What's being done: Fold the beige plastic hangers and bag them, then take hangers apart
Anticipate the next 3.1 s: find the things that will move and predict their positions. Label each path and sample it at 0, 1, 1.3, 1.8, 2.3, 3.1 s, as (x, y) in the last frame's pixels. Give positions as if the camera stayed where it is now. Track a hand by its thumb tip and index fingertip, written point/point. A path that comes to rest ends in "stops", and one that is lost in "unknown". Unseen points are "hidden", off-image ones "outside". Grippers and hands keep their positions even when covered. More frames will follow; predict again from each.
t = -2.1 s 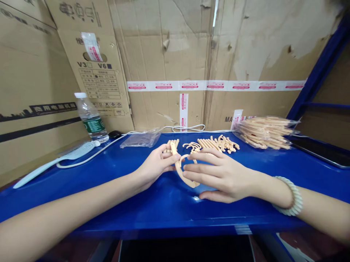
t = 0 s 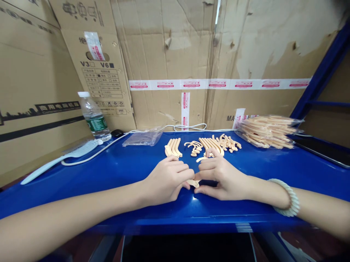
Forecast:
curved beige hanger arm: (185, 179) (161, 140) (163, 141) (166, 148) stops
beige hanger hook piece: (203, 159) (206, 154) (207, 153) (198, 144) (194, 143) (191, 141)
left hand: (189, 179)/(187, 184) (164, 146)/(172, 149) (160, 148)/(164, 153) (164, 153)/(167, 155) (177, 159)/(175, 155) (188, 174)/(184, 153)
right hand: (195, 191)/(194, 185) (201, 160)/(199, 158) (202, 158)/(199, 156) (203, 149)/(201, 147) (196, 149)/(191, 144) (200, 140)/(192, 139)

